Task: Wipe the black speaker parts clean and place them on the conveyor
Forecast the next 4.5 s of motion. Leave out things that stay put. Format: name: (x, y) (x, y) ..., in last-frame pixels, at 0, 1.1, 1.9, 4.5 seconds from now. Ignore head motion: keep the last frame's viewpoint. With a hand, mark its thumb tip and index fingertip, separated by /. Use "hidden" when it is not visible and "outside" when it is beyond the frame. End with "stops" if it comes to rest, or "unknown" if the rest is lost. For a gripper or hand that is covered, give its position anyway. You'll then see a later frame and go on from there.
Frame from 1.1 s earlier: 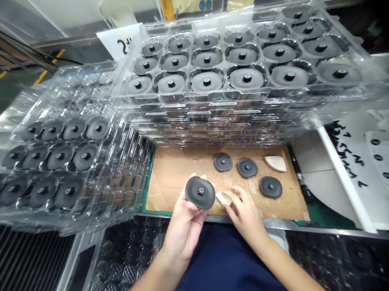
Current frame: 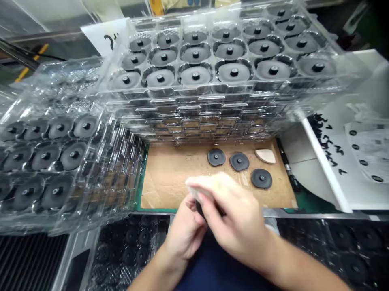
black oval speaker part: (201, 209) (211, 226) (202, 204) (197, 221)
cream wedge-shaped sponge: (194, 190) (193, 211) (224, 192) (172, 211)
left hand: (207, 208)/(208, 183) (206, 217)/(216, 194) (189, 208)/(202, 185) (190, 214)/(196, 186)
right hand: (211, 205)/(194, 195) (218, 211)/(195, 224) (224, 192)/(218, 189) (196, 206)/(174, 212)

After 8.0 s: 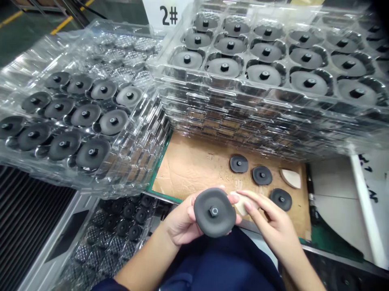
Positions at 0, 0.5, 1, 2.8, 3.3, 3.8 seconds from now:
black oval speaker part: (215, 213) (233, 233) (240, 215) (232, 213) (205, 206) (214, 207)
cream wedge-shaped sponge: (241, 204) (236, 213) (224, 231) (234, 187) (219, 189) hidden
left hand: (211, 216)/(225, 190) (238, 221)/(242, 203) (241, 223)/(248, 198) (227, 216)/(238, 194) (180, 196)/(216, 187) (227, 236)/(195, 179)
right hand: (245, 204)/(237, 195) (249, 230)/(220, 228) (268, 238)/(227, 228) (256, 193)/(233, 190) unknown

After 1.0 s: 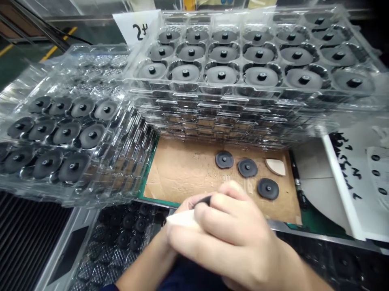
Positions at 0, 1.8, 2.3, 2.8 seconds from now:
black oval speaker part: (205, 205) (200, 205) (175, 202) (179, 201)
cream wedge-shaped sponge: (184, 221) (202, 181) (188, 184) hidden
left hand: (200, 211)/(217, 190) (190, 207)/(210, 187) (151, 196)/(187, 183) (199, 227)/(151, 176)
right hand: (208, 218)/(186, 217) (216, 183)/(198, 184) unknown

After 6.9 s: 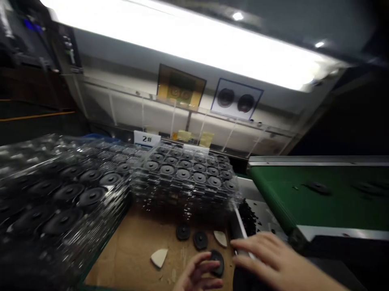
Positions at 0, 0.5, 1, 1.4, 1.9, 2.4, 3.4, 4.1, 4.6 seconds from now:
black oval speaker part: (248, 276) (182, 280) (135, 288) outside (141, 253) (176, 219) (170, 255) (167, 240) (171, 245)
cream wedge-shaped sponge: (159, 258) (159, 258) (159, 258) (159, 258) (166, 240) (173, 219) (168, 235) (177, 275) (185, 265)
right hand: (249, 279)/(229, 260) outside/(181, 261) outside outside (156, 278)/(154, 274) (179, 217)/(175, 210) (177, 235)/(168, 231) (175, 277)/(176, 262) (186, 255)/(182, 252)

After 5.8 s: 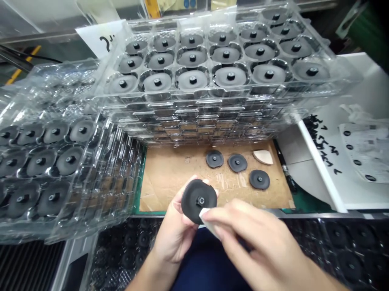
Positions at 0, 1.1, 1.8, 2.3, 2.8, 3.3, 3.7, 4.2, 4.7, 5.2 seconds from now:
black oval speaker part: (199, 201) (177, 188) (180, 197) (186, 192) (200, 193) (206, 204) (206, 205) (206, 206) (203, 198) (199, 203)
cream wedge-shaped sponge: (209, 221) (207, 183) (224, 216) (220, 218) (196, 203) (226, 209) (223, 198) (220, 188) (218, 181) (199, 221)
left hand: (205, 212)/(198, 178) (167, 194)/(173, 172) (172, 209)/(178, 177) (180, 197)/(181, 175) (204, 202)/(202, 184) (200, 219)/(202, 182) unknown
right hand: (222, 220)/(204, 213) (208, 184)/(204, 179) (222, 214)/(214, 216) (216, 214)/(209, 217) (205, 204)/(188, 196) (231, 209)/(215, 204) (208, 210)/(194, 217) (219, 193)/(211, 190) (219, 182)/(213, 176) (203, 208)/(189, 209)

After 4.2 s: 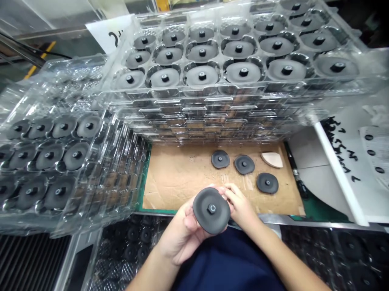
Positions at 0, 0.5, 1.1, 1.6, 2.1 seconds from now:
black oval speaker part: (211, 210) (208, 201) (204, 206) (213, 208) hidden
cream wedge-shaped sponge: (226, 191) (223, 183) (204, 227) (234, 215) (190, 221)
left hand: (195, 220)/(213, 189) (199, 204)/(205, 181) (212, 213)/(208, 189) (220, 223)/(212, 186) unknown
right hand: (224, 195)/(215, 192) (225, 184)/(219, 177) (209, 213)/(194, 213) (236, 213)/(223, 211) (214, 208)/(198, 209)

